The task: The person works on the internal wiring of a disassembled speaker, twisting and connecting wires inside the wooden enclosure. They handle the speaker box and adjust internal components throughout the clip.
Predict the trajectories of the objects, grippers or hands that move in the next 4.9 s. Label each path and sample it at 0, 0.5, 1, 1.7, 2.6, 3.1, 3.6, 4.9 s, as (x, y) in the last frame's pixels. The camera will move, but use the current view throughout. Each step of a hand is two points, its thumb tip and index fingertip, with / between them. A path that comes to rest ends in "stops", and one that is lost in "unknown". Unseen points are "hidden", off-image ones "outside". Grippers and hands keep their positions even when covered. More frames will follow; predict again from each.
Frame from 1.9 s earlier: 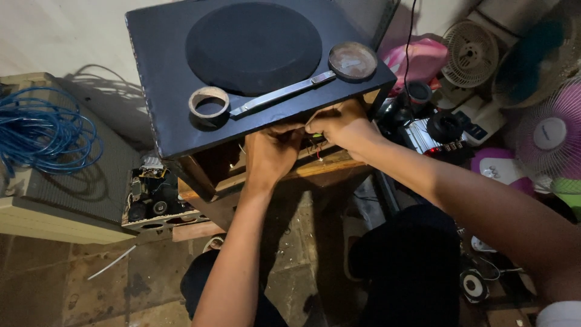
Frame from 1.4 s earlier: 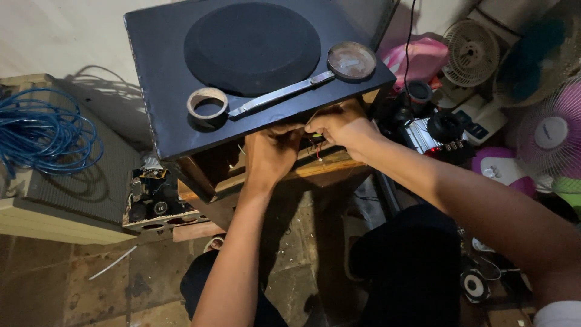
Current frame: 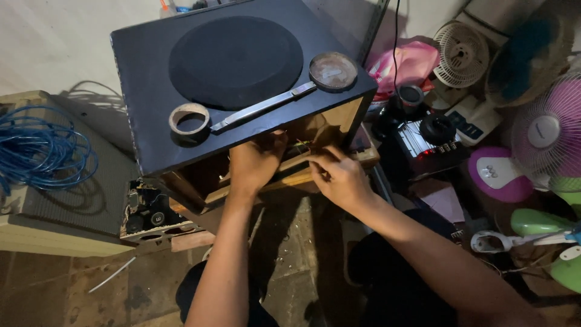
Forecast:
thin red speaker wires: (303, 145) (310, 139) (309, 139) (309, 140) (305, 138) (296, 133) (296, 133) (301, 134)
left hand: (281, 141)/(283, 140) (286, 146)/(288, 142) (304, 141)/(310, 143) (299, 144)/(305, 149) (289, 142)/(288, 139) (293, 143)/(291, 141) (296, 142)/(298, 139) (298, 136)/(289, 132)
right hand: (311, 166)/(308, 165) (311, 151)/(312, 147) (313, 147)/(311, 145) (314, 154)/(313, 150) (312, 142)/(312, 138) (302, 138)/(304, 133) (301, 137)/(299, 133) (307, 137)/(303, 136)

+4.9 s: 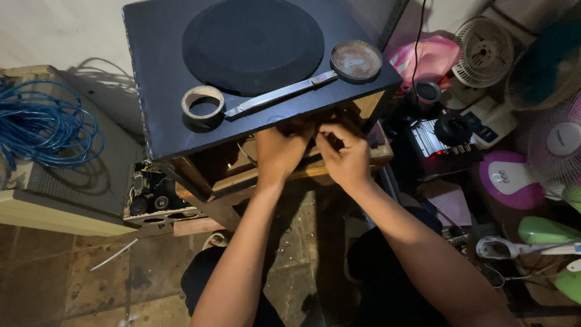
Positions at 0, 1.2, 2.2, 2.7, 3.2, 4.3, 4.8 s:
left hand: (313, 128)/(304, 123) (304, 135)/(312, 125) (309, 134)/(315, 125) (310, 134)/(317, 126) (311, 130)/(315, 124) (305, 132)/(308, 131) (308, 124)/(308, 130)
right hand: (322, 129)/(318, 127) (323, 124)/(324, 122) (316, 131)/(315, 129) (319, 131)/(318, 128) (323, 132)/(319, 129) (309, 126)/(305, 124) (319, 138)/(318, 128)

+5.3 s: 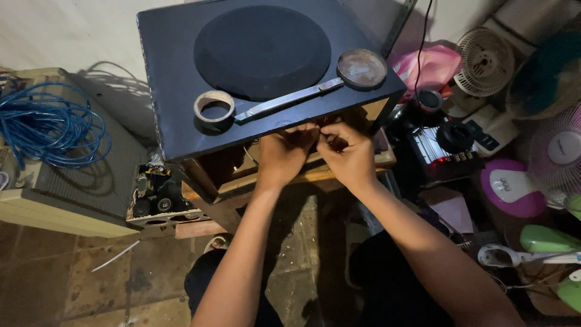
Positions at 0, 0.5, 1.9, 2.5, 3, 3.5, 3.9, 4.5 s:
left hand: (315, 133)/(315, 136) (314, 135)/(316, 136) (315, 129)/(316, 130) (321, 134)/(319, 130) (316, 133)/(315, 129) (310, 134)/(308, 136) (307, 133)/(309, 136) (302, 134)/(305, 147)

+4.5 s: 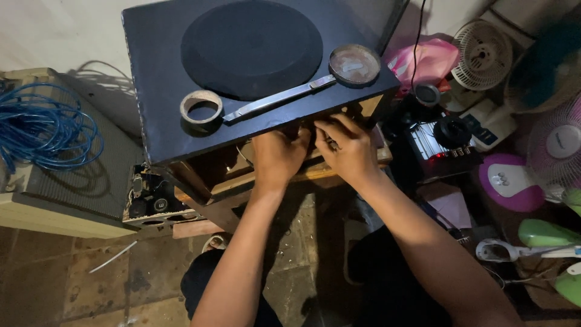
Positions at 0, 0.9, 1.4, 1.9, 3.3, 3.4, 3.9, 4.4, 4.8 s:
black wooden speaker box: (260, 96) (260, 96) (260, 96) (260, 96) (260, 96) (260, 96) (266, 84) (265, 89) (257, 93)
left hand: (296, 132)/(298, 145) (307, 132)/(297, 142) (307, 124)/(297, 139) (304, 133)/(303, 144) (234, 229)/(234, 230) (67, 246)/(123, 249) (161, 88)/(164, 74) (169, 73)/(176, 67) (137, 87)/(159, 89)
right hand: (317, 127)/(316, 124) (323, 128)/(316, 122) (321, 130)/(313, 122) (325, 131)/(317, 123) (352, 127)/(351, 129) (367, 124)/(371, 132) (352, 130)/(360, 119) (360, 123)/(367, 102) (357, 106)/(358, 95)

